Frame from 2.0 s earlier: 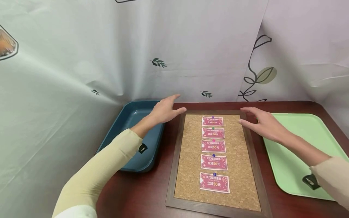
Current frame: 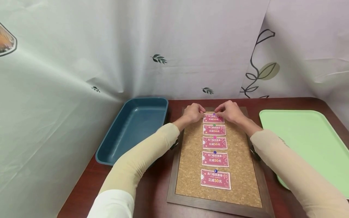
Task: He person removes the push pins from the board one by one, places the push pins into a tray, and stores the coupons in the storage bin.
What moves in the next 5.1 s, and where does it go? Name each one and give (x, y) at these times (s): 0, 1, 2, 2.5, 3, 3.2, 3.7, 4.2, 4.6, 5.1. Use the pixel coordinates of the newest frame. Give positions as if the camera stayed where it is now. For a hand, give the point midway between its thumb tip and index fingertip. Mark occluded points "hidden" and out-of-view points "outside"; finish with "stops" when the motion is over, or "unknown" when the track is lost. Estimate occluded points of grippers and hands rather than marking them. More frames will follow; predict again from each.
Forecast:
purple push pin: (214, 114) (214, 114) (214, 114) (215, 114) (214, 114) (214, 114) (214, 114) (214, 113) (215, 112) (221, 106)
right hand: (214, 113) (214, 114) (214, 114) (213, 114) (213, 114) (213, 114) (213, 114) (214, 113) (215, 112) (221, 106)

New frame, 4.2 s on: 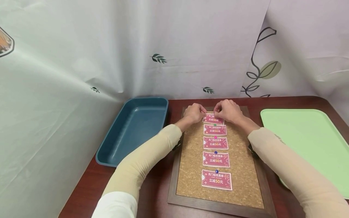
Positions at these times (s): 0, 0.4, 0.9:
purple push pin: (215, 113) (216, 112) (222, 106)
right hand: (214, 113) (216, 112) (222, 106)

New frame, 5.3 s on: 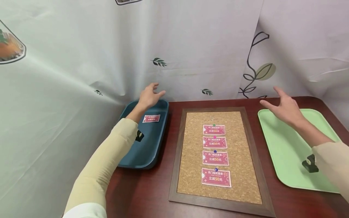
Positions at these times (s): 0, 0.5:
left hand: (158, 87) (171, 91)
right hand: (271, 92) (245, 99)

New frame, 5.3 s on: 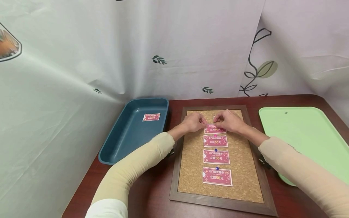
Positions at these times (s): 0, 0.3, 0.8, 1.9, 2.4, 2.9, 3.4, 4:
pink coupon: (215, 129) (215, 129) (215, 129) (214, 128) (214, 128) (215, 128) (214, 126) (202, 118)
green push pin: (215, 124) (215, 124) (215, 123) (215, 124) (215, 123) (215, 122) (215, 120) (226, 114)
left hand: (205, 127) (205, 126) (205, 126) (205, 126) (204, 126) (204, 125) (203, 122) (193, 111)
right hand: (213, 124) (214, 125) (214, 125) (215, 125) (215, 124) (215, 123) (215, 121) (226, 114)

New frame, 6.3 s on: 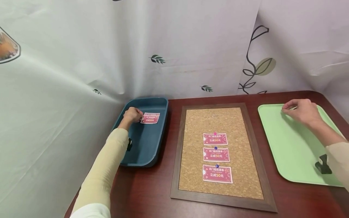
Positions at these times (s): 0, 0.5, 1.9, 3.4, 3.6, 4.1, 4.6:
left hand: (138, 116) (137, 112) (160, 92) (200, 124) (202, 129) (206, 135) (206, 138)
right hand: (285, 109) (292, 111) (268, 95) (217, 128) (216, 132) (214, 136) (214, 135)

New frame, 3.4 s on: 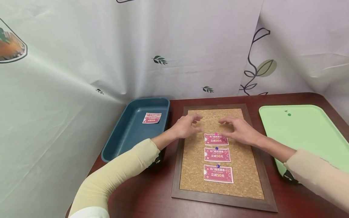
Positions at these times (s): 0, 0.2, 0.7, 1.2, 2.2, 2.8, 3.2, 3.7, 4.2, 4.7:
left hand: (201, 124) (204, 129) (207, 135) stops
right hand: (218, 129) (217, 133) (215, 136) stops

